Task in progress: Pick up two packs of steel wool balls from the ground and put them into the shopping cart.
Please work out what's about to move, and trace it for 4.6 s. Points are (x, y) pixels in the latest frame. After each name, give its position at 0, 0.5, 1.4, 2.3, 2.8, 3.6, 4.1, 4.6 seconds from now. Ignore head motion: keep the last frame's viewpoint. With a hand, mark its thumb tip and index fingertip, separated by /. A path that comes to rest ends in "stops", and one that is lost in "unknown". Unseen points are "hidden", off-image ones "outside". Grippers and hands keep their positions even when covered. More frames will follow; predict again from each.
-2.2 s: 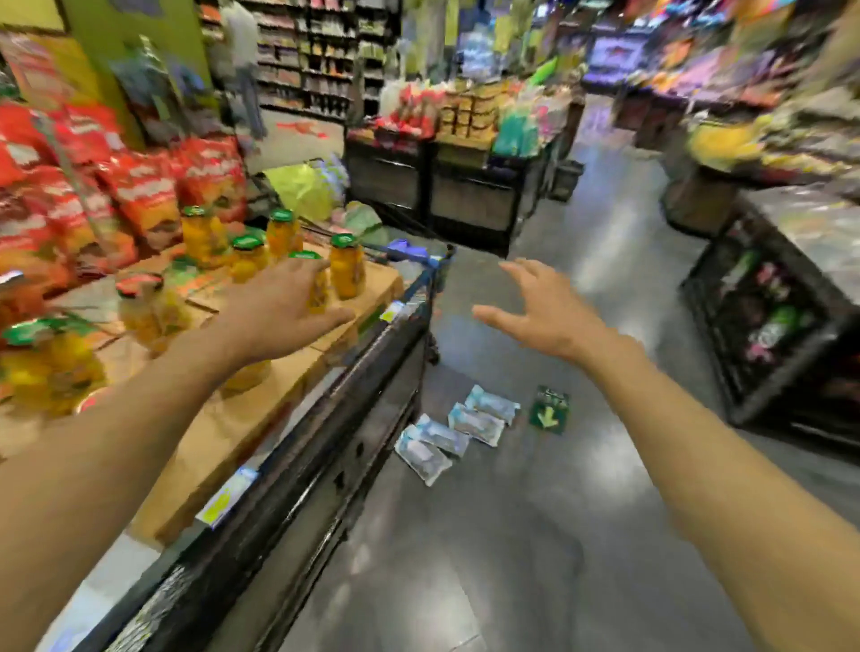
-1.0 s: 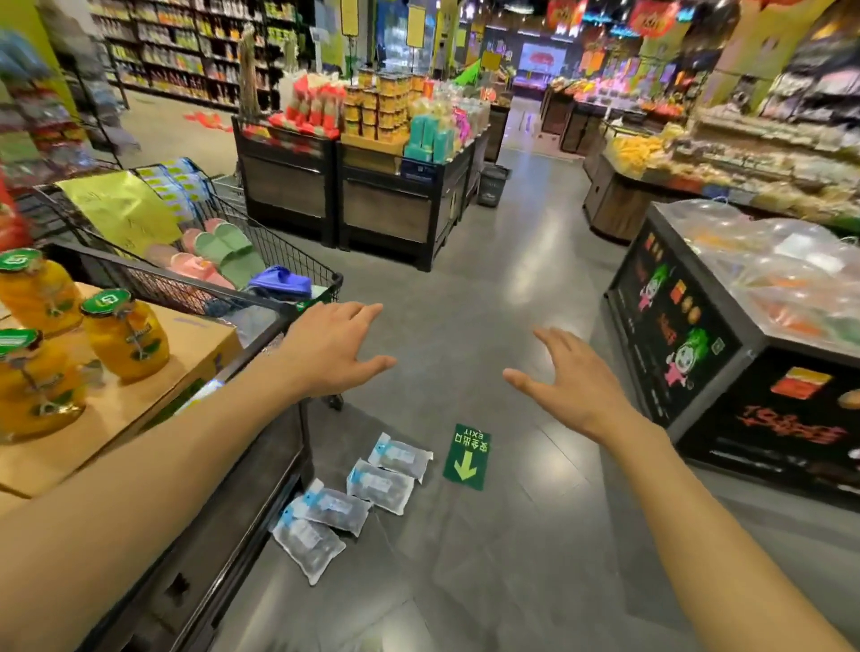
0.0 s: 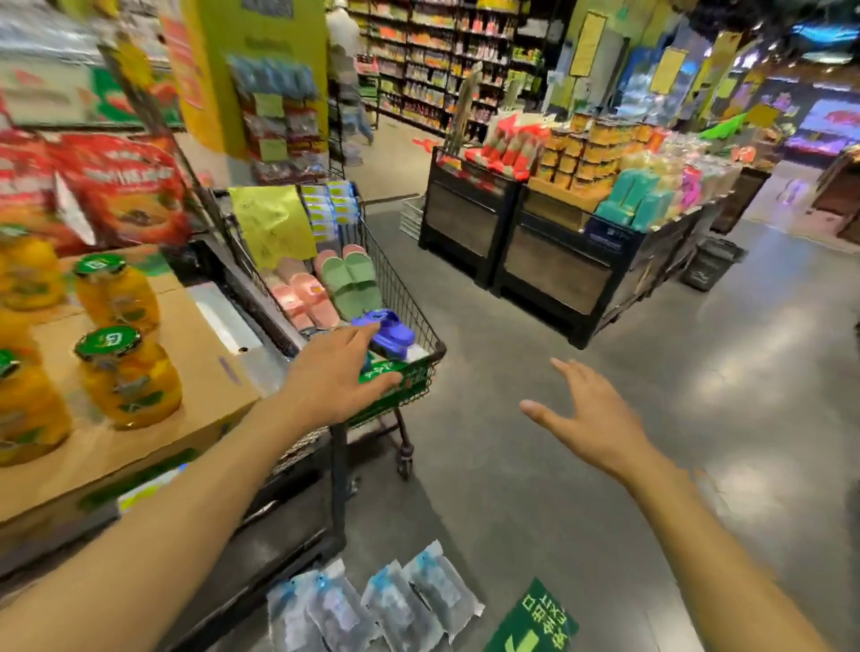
pack of steel wool balls: (292, 621) (292, 621) (292, 621) (292, 621) (290, 640) (299, 643) outside outside
pack of steel wool balls: (341, 612) (341, 612) (341, 612) (341, 612) (339, 623) (342, 620) (349, 615) (305, 605)
left hand: (406, 374)/(374, 325) (341, 393)/(289, 361) (318, 592)/(294, 563) (282, 638)/(258, 634) (278, 638)/(256, 644) (307, 635)/(299, 631) outside outside
right hand: (521, 400)/(552, 354) (414, 392)/(422, 350) (352, 566)/(355, 527) (337, 605)/(353, 588) (331, 625)/(339, 609) (335, 616)/(340, 592) (343, 611)/(348, 581) (296, 614)/(278, 563)

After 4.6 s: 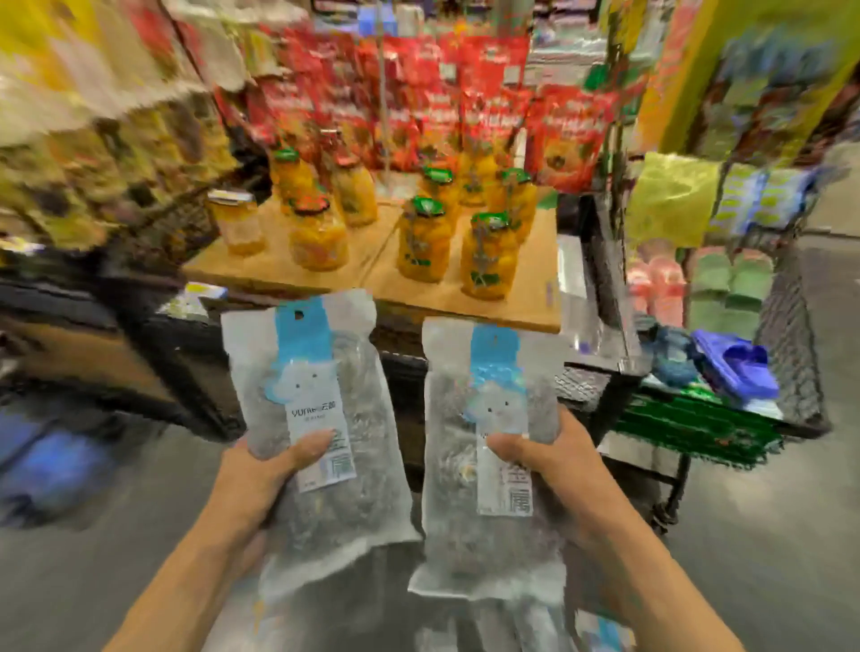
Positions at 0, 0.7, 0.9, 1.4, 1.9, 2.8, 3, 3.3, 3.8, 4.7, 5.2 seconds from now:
pack of steel wool balls: (320, 437) outside outside outside outside outside outside outside outside outside outside
pack of steel wool balls: (493, 460) outside outside outside outside outside outside outside outside outside outside
left hand: (346, 462)/(337, 429) outside outside outside outside outside outside outside outside outside outside
right hand: (484, 456)/(496, 415) outside outside outside outside outside outside outside outside outside outside

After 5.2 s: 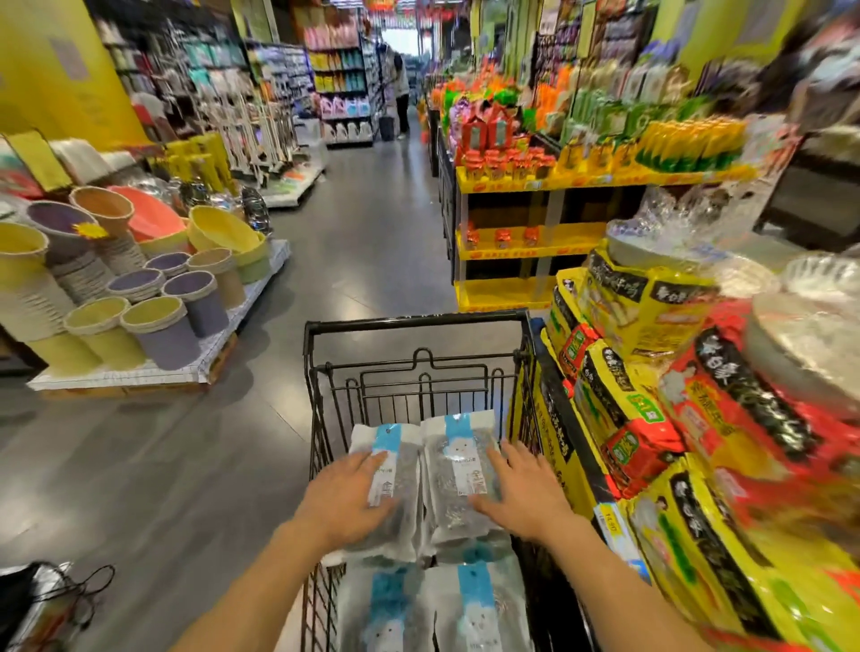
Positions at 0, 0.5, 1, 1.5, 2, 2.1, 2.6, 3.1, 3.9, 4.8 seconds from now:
pack of steel wool balls: (380, 489) (330, 539) (330, 539) hidden hidden hidden hidden hidden hidden hidden
pack of steel wool balls: (462, 477) (437, 510) (437, 510) hidden hidden hidden hidden hidden hidden hidden
left hand: (407, 491)/(382, 447) (357, 550)/(371, 430) unknown
right hand: (464, 493)/(488, 434) (447, 608)/(545, 492) unknown

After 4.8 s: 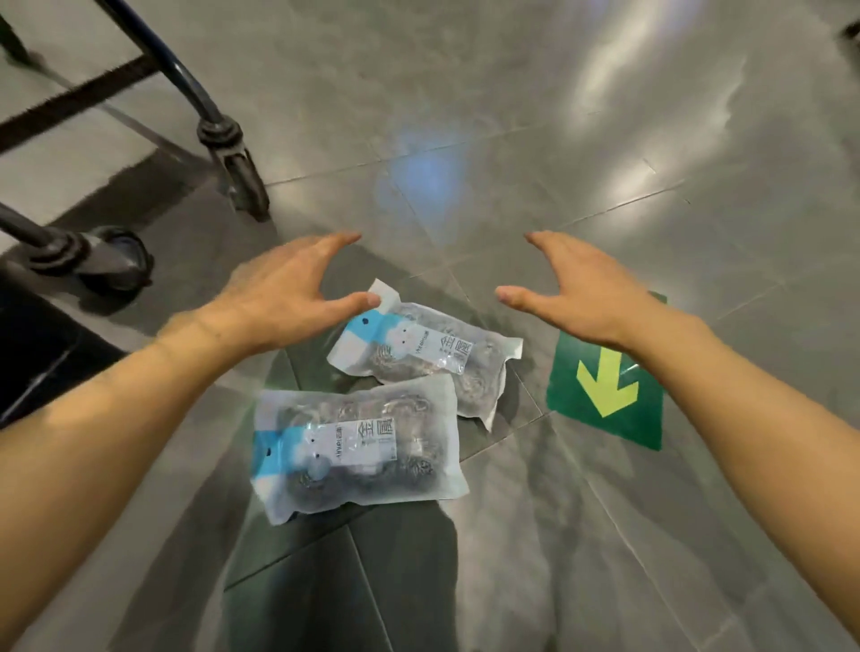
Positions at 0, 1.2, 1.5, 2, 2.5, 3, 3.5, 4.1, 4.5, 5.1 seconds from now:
pack of steel wool balls: (357, 448) (357, 448) (357, 448) (362, 466) (363, 422) hidden hidden hidden hidden hidden
pack of steel wool balls: (427, 352) (422, 363) (462, 325) (573, 318) (563, 325) outside hidden hidden hidden hidden
left hand: (381, 294)/(356, 232) (236, 406)/(216, 376) (327, 406)/(299, 355) (390, 489)/(390, 404) (384, 406)/(370, 375) unknown
right hand: (494, 288)/(528, 229) (409, 375)/(443, 354) (446, 337)/(484, 320) (553, 330)/(581, 312) (544, 331)/(559, 313) outside unknown

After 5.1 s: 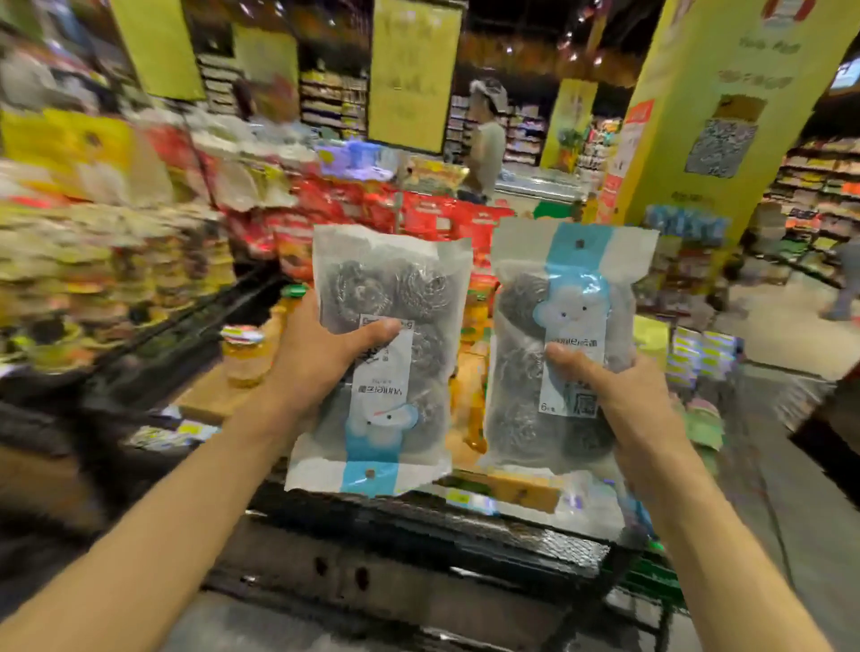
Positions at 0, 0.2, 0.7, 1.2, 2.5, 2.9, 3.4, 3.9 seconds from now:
pack of steel wool balls: (383, 359) (187, 356) outside outside outside outside outside outside
pack of steel wool balls: (562, 347) (359, 309) outside outside outside outside outside outside
left hand: (398, 331)/(383, 296) (182, 315)/(160, 282) outside outside outside outside outside outside
right hand: (550, 351)/(559, 343) (353, 312)/(368, 301) outside outside outside outside outside outside

